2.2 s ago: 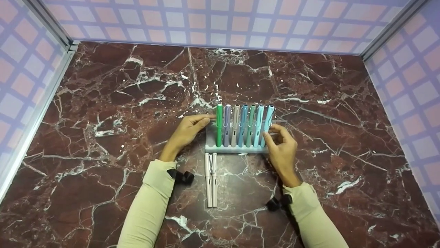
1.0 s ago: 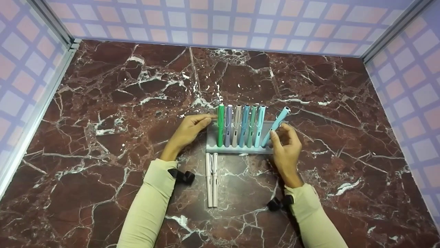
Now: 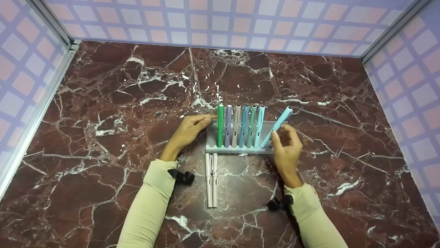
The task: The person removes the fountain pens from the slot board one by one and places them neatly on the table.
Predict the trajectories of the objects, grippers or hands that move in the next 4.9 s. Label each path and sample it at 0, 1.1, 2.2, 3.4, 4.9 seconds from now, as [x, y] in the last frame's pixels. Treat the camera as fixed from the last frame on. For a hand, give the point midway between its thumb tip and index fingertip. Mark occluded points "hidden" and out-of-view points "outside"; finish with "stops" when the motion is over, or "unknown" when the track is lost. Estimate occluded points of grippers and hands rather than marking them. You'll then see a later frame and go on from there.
light blue fountain pen: [276, 127] [276, 130] [274, 137] [268, 145] [261, 151]
right hand: [273, 127] [272, 130] [270, 136] [265, 143] [258, 149]

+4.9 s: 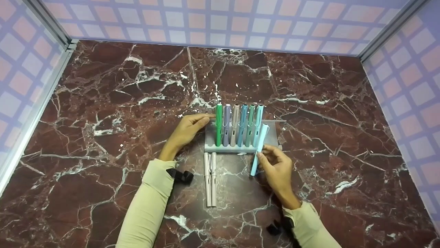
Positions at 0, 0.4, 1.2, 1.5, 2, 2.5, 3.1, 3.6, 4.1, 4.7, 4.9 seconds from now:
light blue fountain pen: [259, 150] [246, 156] [232, 162] [225, 164] [225, 167] [224, 175] [224, 179] [223, 179] stops
right hand: [256, 148] [244, 153] [230, 159] [223, 162] [222, 165] [222, 173] [222, 177] [221, 176] [219, 176] [221, 174] [222, 171]

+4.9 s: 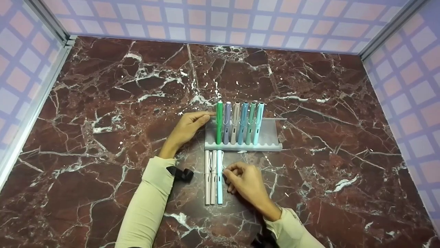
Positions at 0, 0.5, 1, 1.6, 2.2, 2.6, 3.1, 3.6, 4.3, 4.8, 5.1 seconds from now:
right hand: [222, 169] [235, 152] [248, 141] [257, 134] [262, 128] [259, 127] stops

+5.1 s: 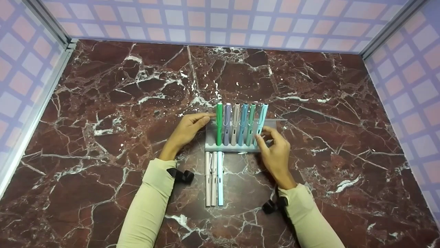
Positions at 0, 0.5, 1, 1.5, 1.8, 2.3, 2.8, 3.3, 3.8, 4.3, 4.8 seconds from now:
light blue fountain pen: [261, 125] [262, 125] [265, 125] [269, 125] [269, 125] [267, 127] [265, 130] [260, 136] [257, 141] [252, 148] [246, 153]
right hand: [256, 129] [258, 129] [260, 128] [262, 128] [262, 128] [260, 131] [259, 134] [255, 139] [251, 144] [246, 151] [241, 156]

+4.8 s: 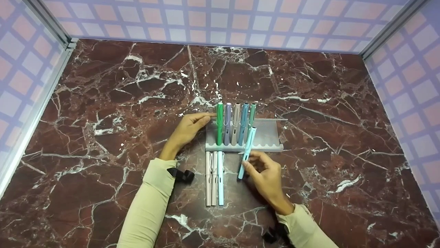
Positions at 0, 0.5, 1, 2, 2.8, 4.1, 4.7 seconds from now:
light blue fountain pen: [247, 153] [240, 160] [236, 166] [235, 173] [235, 177] [229, 178] [227, 178]
right hand: [242, 155] [236, 162] [233, 168] [234, 173] [236, 176] [231, 175] [230, 172]

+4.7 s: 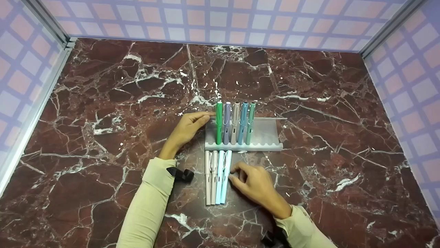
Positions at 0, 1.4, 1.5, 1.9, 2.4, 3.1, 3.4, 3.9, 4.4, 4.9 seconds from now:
right hand: [229, 171] [249, 141] [251, 139] [255, 131] [255, 129] [249, 129] stops

